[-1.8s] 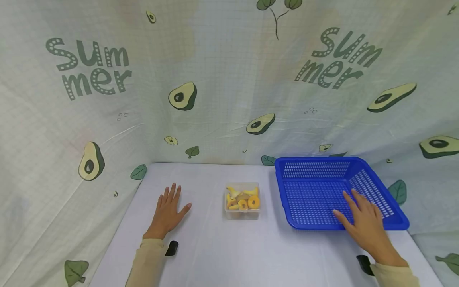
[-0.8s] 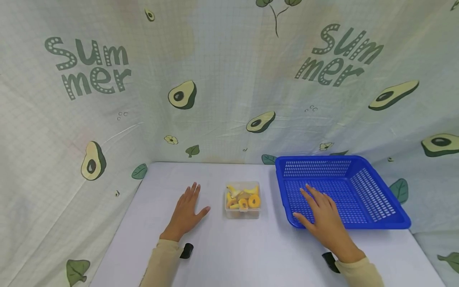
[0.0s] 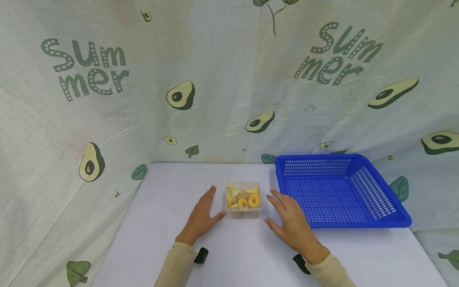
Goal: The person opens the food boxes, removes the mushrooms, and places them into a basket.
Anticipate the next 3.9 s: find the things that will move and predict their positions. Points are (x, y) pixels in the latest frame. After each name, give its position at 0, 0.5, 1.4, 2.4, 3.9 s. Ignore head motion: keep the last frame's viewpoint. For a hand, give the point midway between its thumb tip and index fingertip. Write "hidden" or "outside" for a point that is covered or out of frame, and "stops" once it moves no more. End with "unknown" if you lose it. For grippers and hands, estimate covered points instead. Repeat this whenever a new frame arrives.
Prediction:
left hand: (221, 202) (227, 204) (231, 205) stops
right hand: (268, 212) (254, 216) (250, 212) (245, 212) (245, 210)

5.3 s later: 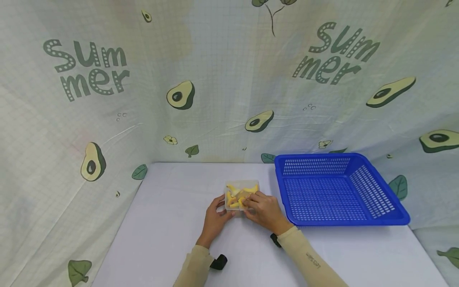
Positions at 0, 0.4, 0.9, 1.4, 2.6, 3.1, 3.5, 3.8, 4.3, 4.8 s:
right hand: (246, 210) (246, 209) (245, 209) (245, 203) (252, 183) (258, 176) (258, 172) (259, 170) stops

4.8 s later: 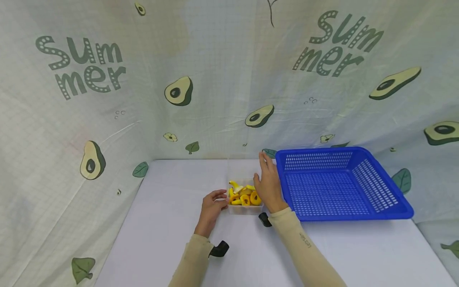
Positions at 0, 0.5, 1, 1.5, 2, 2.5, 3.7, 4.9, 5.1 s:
small yellow mushroom: (245, 199) (245, 199) (245, 199) (245, 199) (243, 201) (243, 201) (253, 194) (297, 180) (297, 180)
right hand: (259, 164) (262, 170) (262, 180) (249, 198) (242, 203) (242, 204) (261, 198) (308, 173) (294, 182)

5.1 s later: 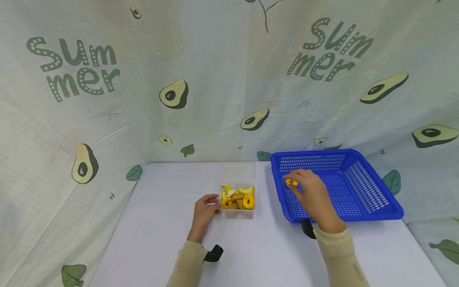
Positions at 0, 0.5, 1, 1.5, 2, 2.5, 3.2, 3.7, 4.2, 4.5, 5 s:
small yellow mushroom: (248, 202) (248, 202) (248, 202) (246, 203) (245, 204) (245, 204) (245, 204) (243, 203) (238, 201) (238, 199) (247, 197)
right hand: (289, 184) (259, 201) (248, 204) (246, 203) (245, 202) (245, 201) (245, 202) (244, 201) (238, 200) (238, 203) (249, 204)

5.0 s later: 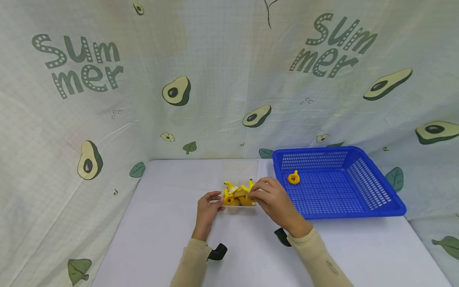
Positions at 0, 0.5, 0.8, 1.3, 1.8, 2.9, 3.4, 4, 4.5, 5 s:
small yellow mushroom: (251, 192) (279, 185) (295, 181) (310, 180) (294, 202) stops
right hand: (252, 200) (283, 192) (301, 188) (316, 184) (322, 176) (263, 200) (247, 200) (242, 197) stops

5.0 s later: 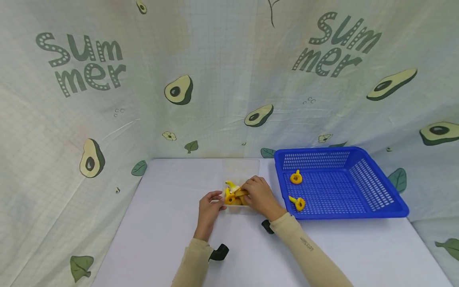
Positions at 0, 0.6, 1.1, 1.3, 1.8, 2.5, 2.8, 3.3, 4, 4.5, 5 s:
large tan long-stemmed mushroom: (242, 196) (240, 192) (242, 191) (246, 190) (266, 186) (296, 181) (310, 180) (351, 198) stops
right hand: (243, 195) (240, 191) (244, 190) (249, 190) (271, 183) (305, 178) (319, 176) (325, 176) (261, 197) (240, 192) (233, 191)

